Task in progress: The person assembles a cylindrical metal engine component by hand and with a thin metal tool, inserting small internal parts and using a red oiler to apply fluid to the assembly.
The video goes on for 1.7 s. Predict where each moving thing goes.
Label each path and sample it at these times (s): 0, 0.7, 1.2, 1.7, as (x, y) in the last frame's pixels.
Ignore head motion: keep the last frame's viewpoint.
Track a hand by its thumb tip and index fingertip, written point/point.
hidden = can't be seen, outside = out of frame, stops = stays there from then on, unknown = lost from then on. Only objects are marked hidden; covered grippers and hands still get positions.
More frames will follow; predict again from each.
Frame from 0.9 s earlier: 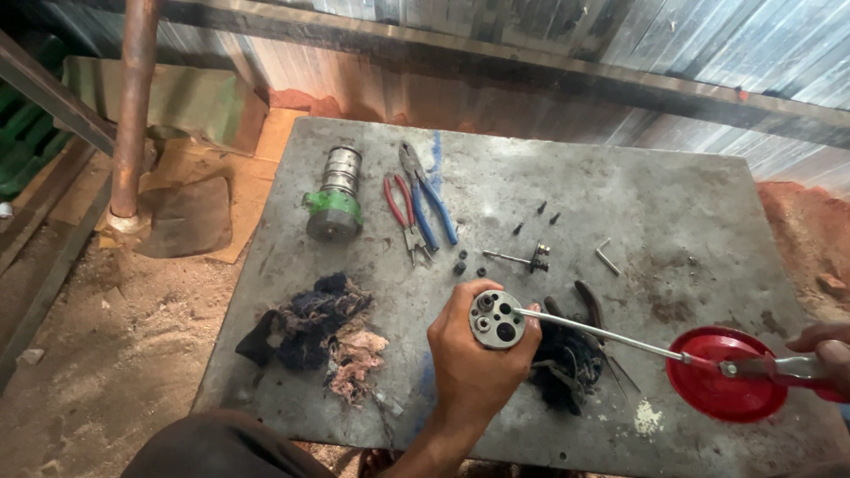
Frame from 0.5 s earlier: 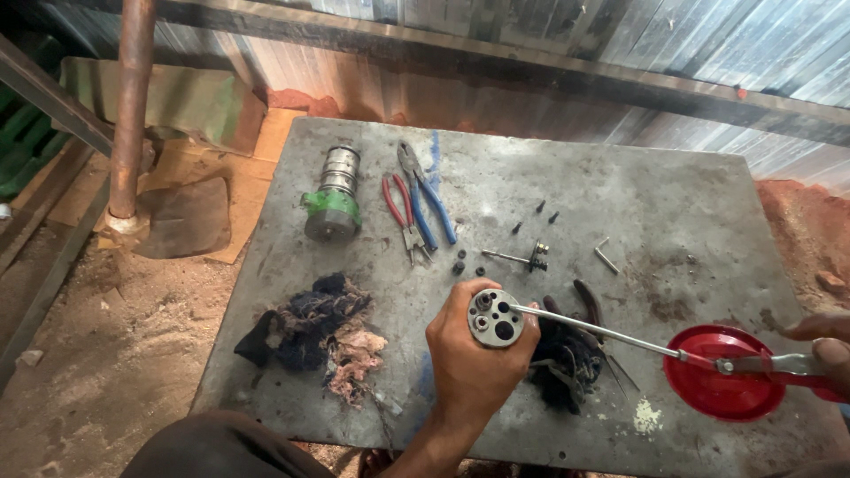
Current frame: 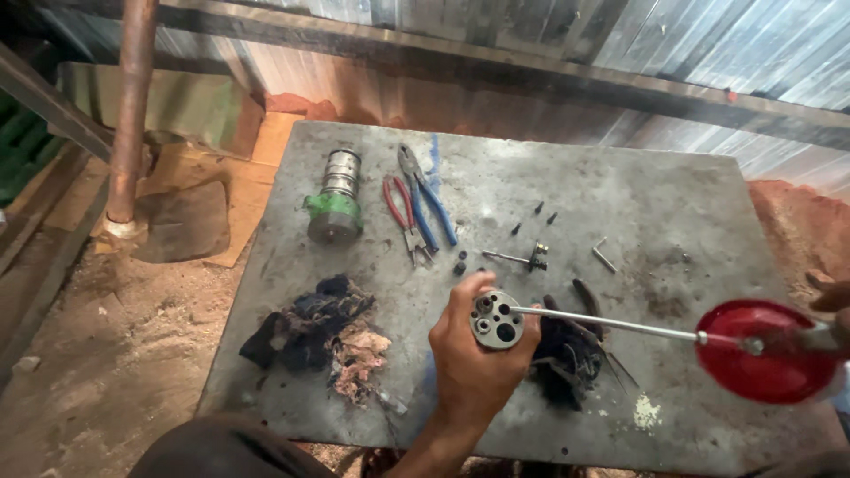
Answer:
red oil can with long metal spout: (765, 351) (759, 269) (755, 271) (751, 271)
left hand: (537, 312)/(494, 275) (532, 314)/(504, 292) (526, 312)/(500, 292) (519, 310)/(494, 291)
right hand: (801, 318)/(802, 310) (746, 223)/(765, 183) (732, 220)/(746, 164) (742, 228)/(745, 161)

